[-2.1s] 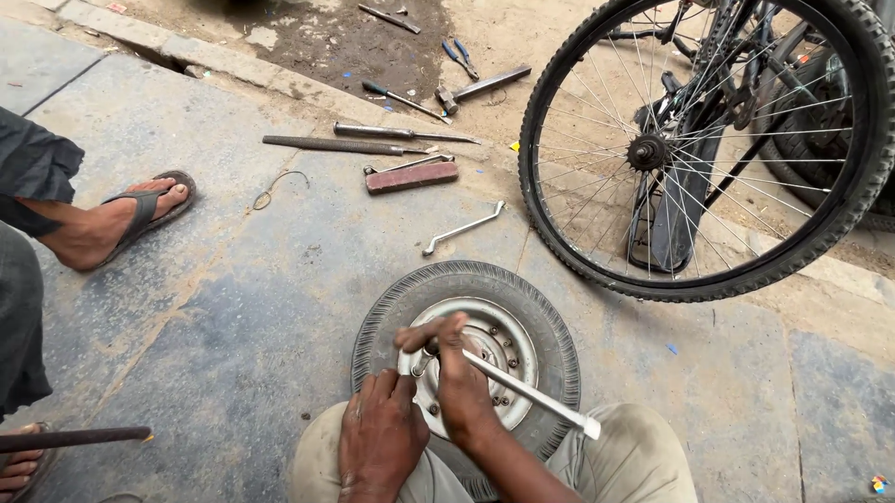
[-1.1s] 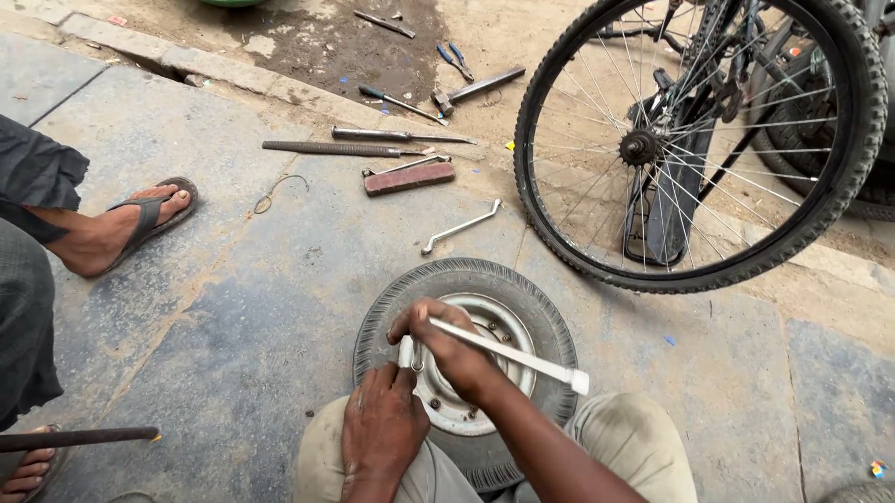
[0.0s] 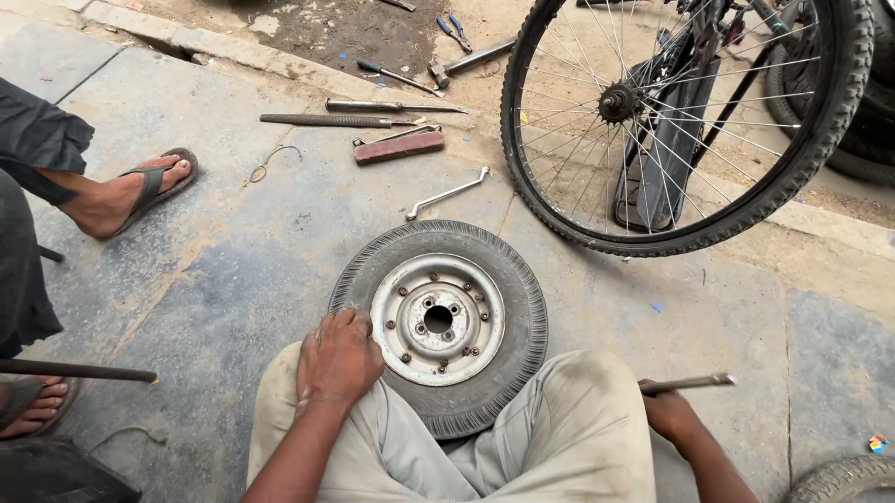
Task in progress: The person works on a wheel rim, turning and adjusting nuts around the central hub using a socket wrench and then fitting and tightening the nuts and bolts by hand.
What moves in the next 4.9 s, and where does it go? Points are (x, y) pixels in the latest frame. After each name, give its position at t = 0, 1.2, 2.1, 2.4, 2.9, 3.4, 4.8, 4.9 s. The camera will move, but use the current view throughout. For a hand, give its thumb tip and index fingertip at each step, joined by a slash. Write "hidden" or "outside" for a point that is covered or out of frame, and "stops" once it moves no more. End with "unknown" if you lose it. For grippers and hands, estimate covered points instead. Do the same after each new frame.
L-shaped steel socket wrench: (671, 386) (688, 455) (688, 455) (646, 340) (478, 206) (238, 283) (199, 262) (193, 265)
left hand: (372, 344)/(367, 320) (407, 355)/(403, 346) (361, 341)/(335, 357) (357, 348)/(336, 346) (354, 347)/(339, 341) stops
right hand: (630, 389)/(635, 395) (584, 428)/(608, 425) (628, 413)/(637, 400) (662, 354)/(668, 343) (581, 204)/(570, 229) (430, 275)/(429, 300) (393, 267)/(394, 314) (371, 279)/(378, 307)

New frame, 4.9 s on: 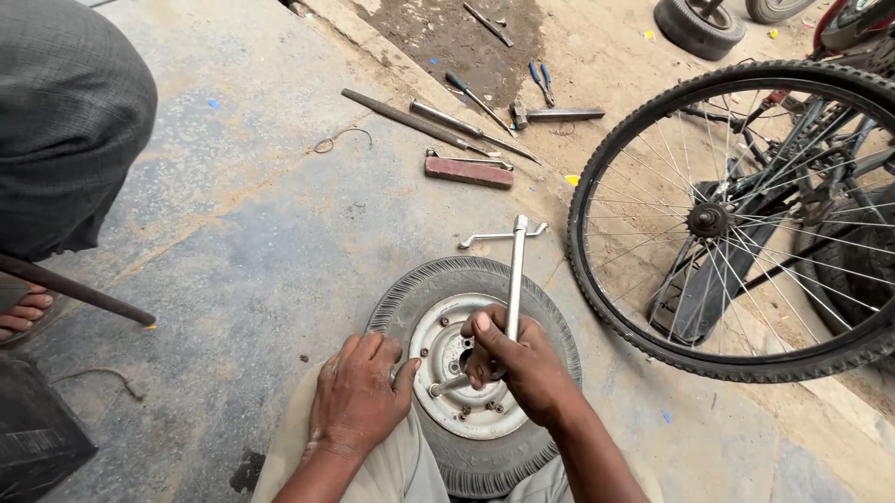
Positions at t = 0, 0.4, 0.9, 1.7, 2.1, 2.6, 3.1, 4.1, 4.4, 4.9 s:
L-shaped steel socket wrench: (513, 300) (422, 377) (502, 396) (753, 347) hidden hidden hidden (595, 433) stops
left hand: (414, 363)/(399, 349) (415, 364)/(398, 355) (414, 366)/(399, 352) (413, 360)/(396, 349) (413, 362)/(395, 352) (446, 347)/(416, 326) (374, 339)/(346, 375) (380, 355)/(355, 383) stops
right hand: (480, 309)/(468, 336) (465, 351)/(436, 326) (494, 408)/(471, 348) (738, 374)/(710, 418) (635, 480)/(637, 490) (661, 494)/(656, 489) (601, 411)/(603, 409) (444, 408)/(442, 395) stops

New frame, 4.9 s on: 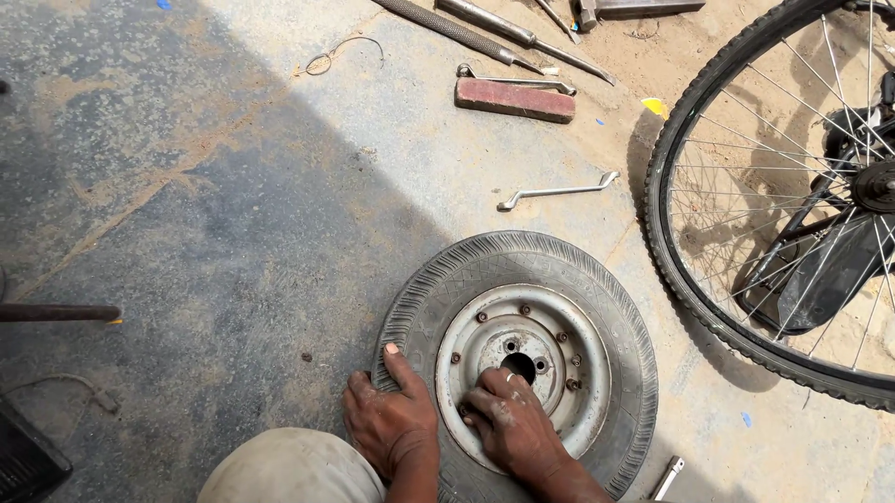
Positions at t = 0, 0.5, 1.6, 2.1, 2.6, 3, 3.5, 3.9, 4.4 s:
right hand: (469, 419)/(464, 399) (469, 417)/(464, 390) (456, 368)/(462, 351) (457, 378)/(466, 348) (456, 371)/(465, 355) (457, 363)/(458, 343) (457, 366)/(466, 346) (455, 367)/(464, 349) (455, 367)/(461, 341)

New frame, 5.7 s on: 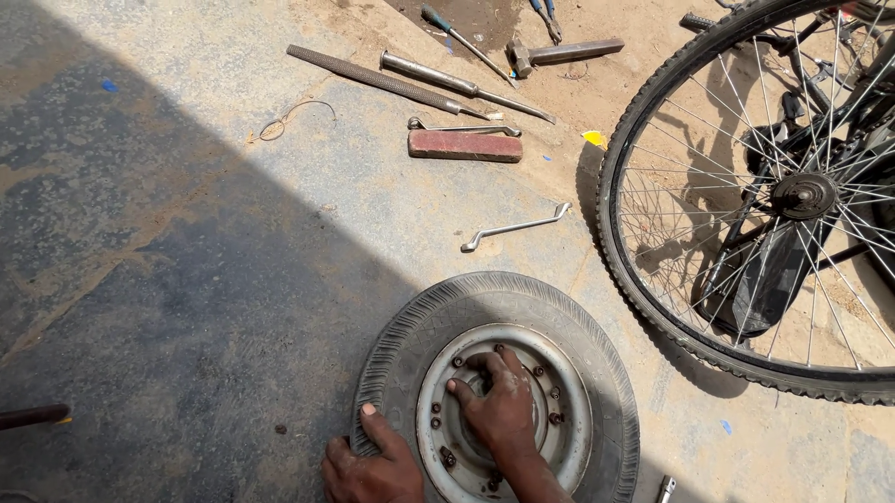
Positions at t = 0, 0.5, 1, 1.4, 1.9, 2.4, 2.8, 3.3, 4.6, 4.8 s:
left hand: (368, 410)/(339, 445) (366, 410)/(338, 447) (368, 408)/(338, 446) (367, 407)/(338, 445) (367, 410)/(339, 447) (367, 409)/(342, 448) (368, 409)/(345, 447) (366, 407)/(344, 444) (455, 404)/(417, 380) (523, 392)/(506, 362)
right hand: (447, 384)/(468, 366) (445, 380)/(469, 361) (447, 373)/(470, 366) (456, 370)/(473, 354) (456, 371)/(478, 355) (492, 361)/(513, 358) (491, 352)/(510, 358) (479, 357)/(512, 357) (549, 402)/(590, 353) (541, 404)/(585, 356)

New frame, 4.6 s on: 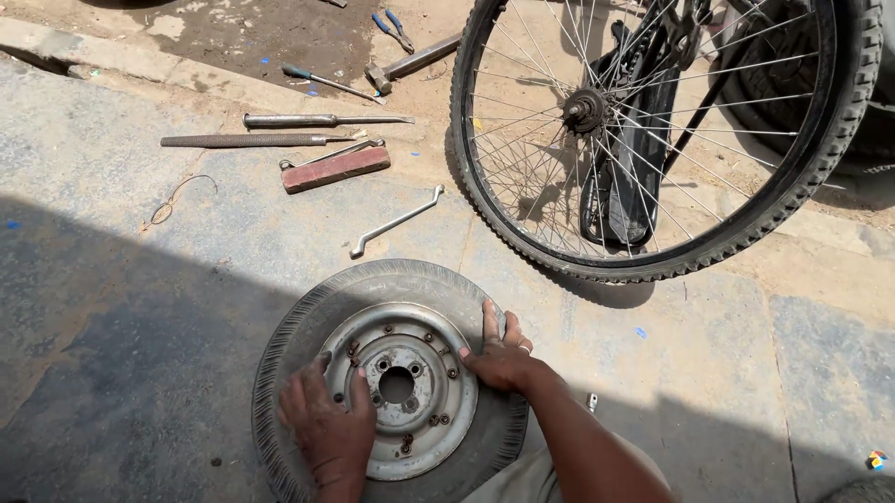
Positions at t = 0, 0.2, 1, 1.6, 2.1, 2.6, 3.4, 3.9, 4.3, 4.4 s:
left hand: (355, 374)/(317, 366) (420, 348)/(402, 329) (433, 343)/(422, 329) (435, 340)/(426, 330) (453, 374)/(445, 370) (456, 380)/(446, 359) (432, 341)/(417, 326) (434, 339)/(423, 331) (391, 380)/(383, 364) (390, 404)/(387, 382)
right hand: (457, 351)/(489, 299) (450, 354)/(487, 303) (448, 377)/(490, 299) (450, 372)/(490, 299) (448, 364)/(489, 302) (448, 361)/(489, 301) (447, 364)/(488, 301) (447, 367)/(491, 301) (450, 370)/(488, 313) (451, 377)/(488, 318)

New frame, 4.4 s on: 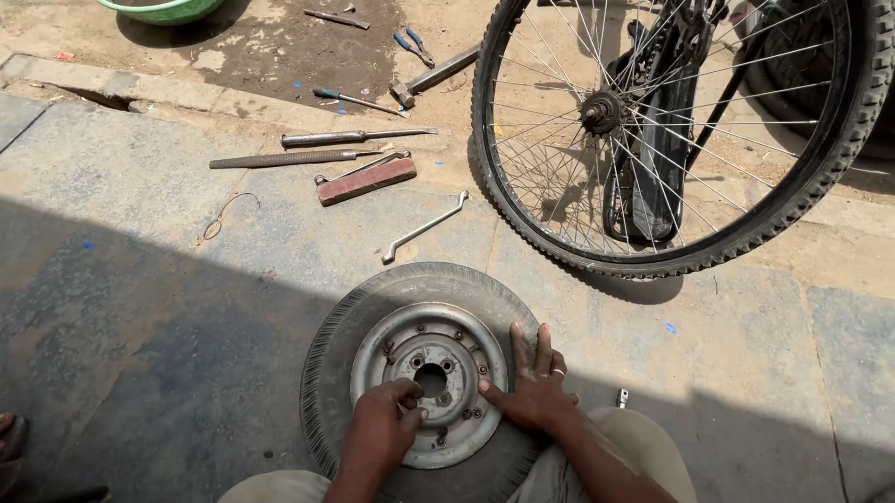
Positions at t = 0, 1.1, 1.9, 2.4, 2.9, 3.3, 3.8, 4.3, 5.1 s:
left hand: (424, 413)/(420, 392) (474, 389)/(467, 377) (446, 403)/(445, 395) (462, 374)/(454, 371) (384, 348)/(392, 338) (378, 354)/(388, 352) (379, 361)/(382, 343) (400, 410)/(380, 391) (380, 379)/(372, 378)
right hand: (480, 388)/(515, 330) (481, 400)/(512, 337) (479, 403)/(512, 337) (478, 406)/(512, 337) (480, 405)/(513, 333) stops

